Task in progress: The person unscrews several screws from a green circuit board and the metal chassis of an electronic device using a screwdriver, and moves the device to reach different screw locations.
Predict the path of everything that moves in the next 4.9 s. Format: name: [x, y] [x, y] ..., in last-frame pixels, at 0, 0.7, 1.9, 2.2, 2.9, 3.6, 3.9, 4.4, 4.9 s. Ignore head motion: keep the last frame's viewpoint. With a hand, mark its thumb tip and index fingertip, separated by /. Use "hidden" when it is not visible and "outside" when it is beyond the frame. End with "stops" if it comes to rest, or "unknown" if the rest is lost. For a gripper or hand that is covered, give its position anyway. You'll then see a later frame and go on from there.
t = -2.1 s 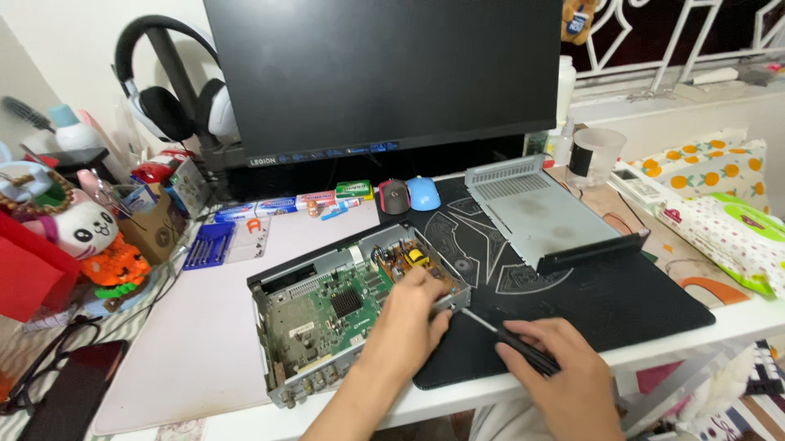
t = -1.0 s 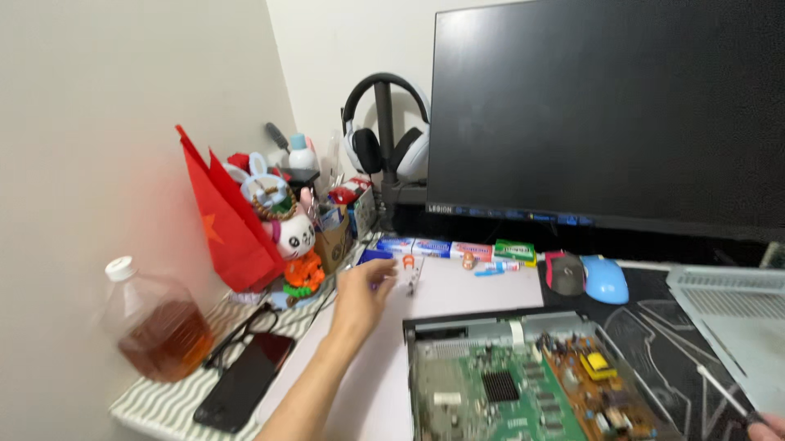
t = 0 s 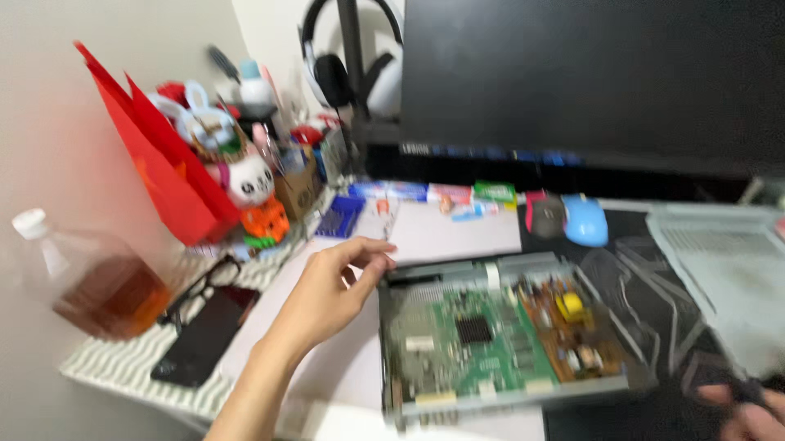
left hand: [378, 256]/[391, 250] [459, 395]/[480, 385] [498, 399]/[499, 387] [499, 401]/[499, 391] [500, 409]/[499, 406] [502, 406]/[499, 404] [506, 407]/[502, 405] [514, 437]/[501, 398] [521, 439]/[507, 402]

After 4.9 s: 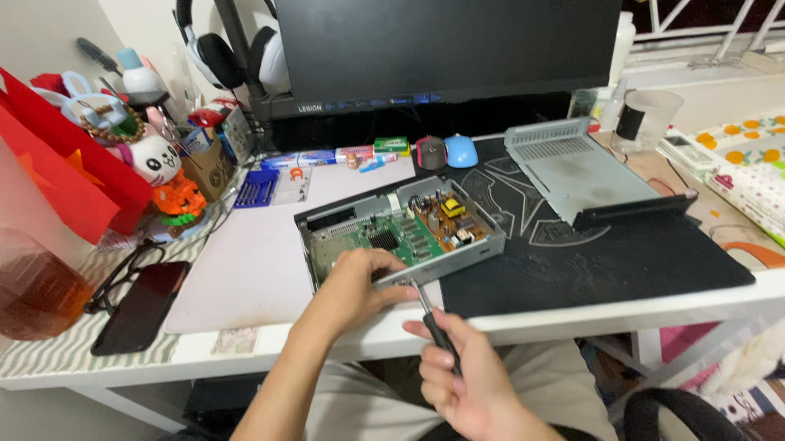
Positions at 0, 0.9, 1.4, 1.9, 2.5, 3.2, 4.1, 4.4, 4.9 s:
left hand: [419, 294]/[408, 276] [415, 278]/[409, 281] [414, 280]/[408, 283] [411, 279]/[406, 285] [408, 281]/[402, 285] [401, 288]/[400, 278] stops
right hand: [436, 309]/[409, 322] [430, 308]/[413, 309] [447, 302]/[420, 310] [450, 295]/[429, 308] [443, 297]/[427, 308] [438, 304]/[428, 325] [436, 318]/[418, 318] [426, 324]/[429, 305] [434, 316]/[425, 354]

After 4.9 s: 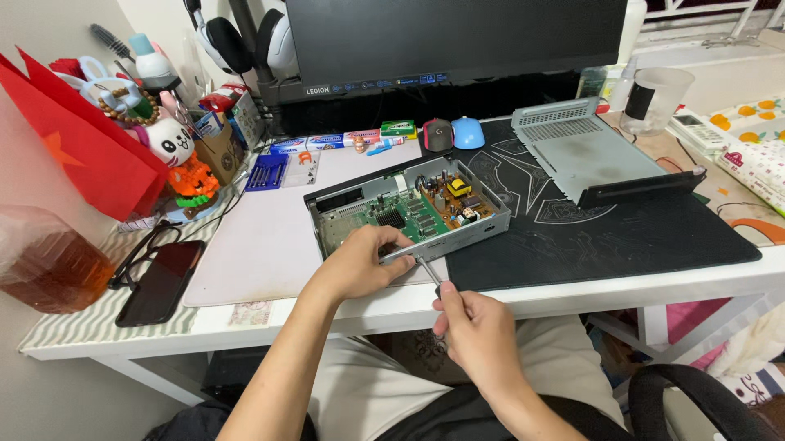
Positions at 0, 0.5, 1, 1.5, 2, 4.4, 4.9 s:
black-handled screwdriver: [440, 289] [443, 279] [451, 287] [460, 292] [502, 281] [441, 321] [425, 297]
left hand: [412, 260]/[411, 253] [414, 259]/[413, 254] [415, 261]/[411, 251] [417, 265]/[428, 242] [421, 258]/[428, 253] [354, 203]/[361, 216] [377, 239]/[390, 240]
right hand: [447, 285]/[438, 321] [443, 290]/[444, 282] [462, 285]/[449, 277] [455, 300]/[457, 280] [495, 285]/[496, 271] [444, 329]/[426, 341] [426, 304]/[423, 329]

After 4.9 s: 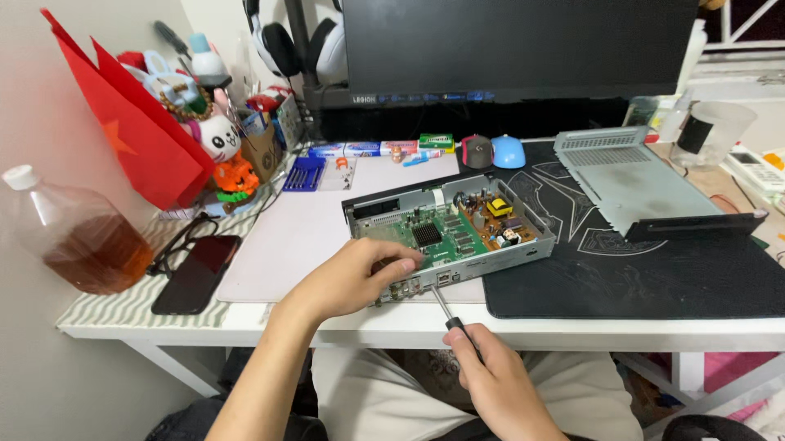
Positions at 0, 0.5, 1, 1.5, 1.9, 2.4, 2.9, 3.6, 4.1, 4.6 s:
left hand: [412, 261]/[424, 262] [422, 273]/[429, 274] [422, 278]/[422, 290] [425, 278]/[425, 289] [422, 278]/[428, 286] [417, 276]/[428, 273] [420, 277]/[431, 280] [422, 278]/[432, 278] [423, 279]/[434, 269] [443, 321]/[448, 356]
right hand: [455, 331]/[449, 356] [453, 320]/[437, 342] [445, 330]/[442, 359] [464, 317]/[440, 332] [457, 320]/[453, 340] [450, 317]/[448, 345] [444, 327]/[465, 353] [447, 324]/[457, 341] [469, 327]/[469, 315] [455, 348]/[444, 337]

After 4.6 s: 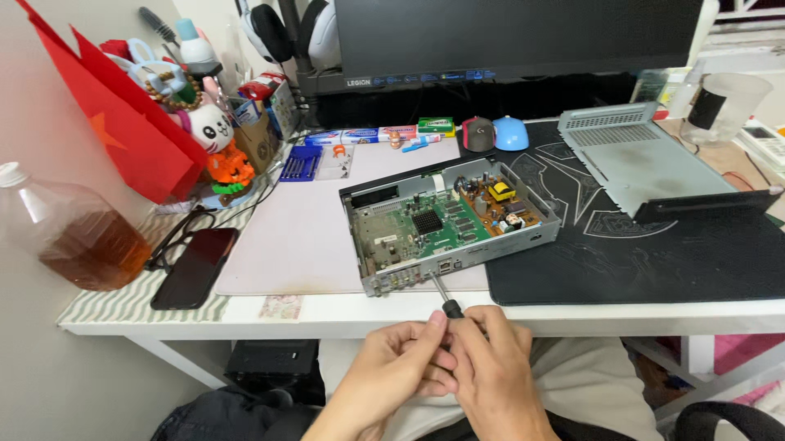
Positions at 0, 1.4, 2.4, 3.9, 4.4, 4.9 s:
left hand: [443, 311]/[448, 346] [457, 323]/[478, 318] [465, 319]/[467, 338] [460, 319]/[480, 327] [464, 320]/[480, 325] [463, 317]/[484, 331]
right hand: [456, 338]/[444, 327] [486, 339]/[461, 372] [480, 354]/[460, 355] [474, 350]/[462, 364] [485, 339]/[459, 360] [473, 347]/[456, 357]

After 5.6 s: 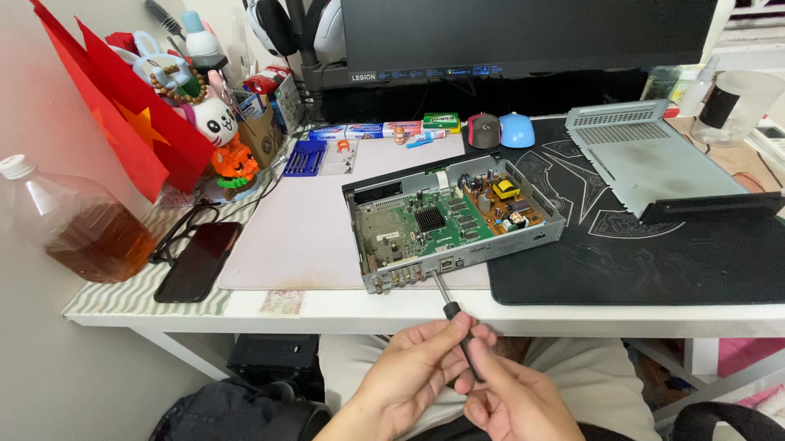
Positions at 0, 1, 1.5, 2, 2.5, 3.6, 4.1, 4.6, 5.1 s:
black-handled screwdriver: [454, 314] [455, 314] [453, 319] [451, 318] [453, 318] hidden hidden [465, 349] [444, 343]
left hand: [466, 317]/[483, 335] [458, 319]/[474, 313] [456, 321]/[469, 314] [454, 320]/[464, 310] [451, 317]/[462, 302] [391, 228]/[400, 229] [319, 149]/[327, 151] [347, 217]/[357, 228] [359, 286]/[390, 262]
right hand: [475, 343]/[455, 358] [480, 336]/[458, 357] [481, 343]/[453, 356] [484, 343]/[468, 345] [479, 335]/[458, 347] unknown

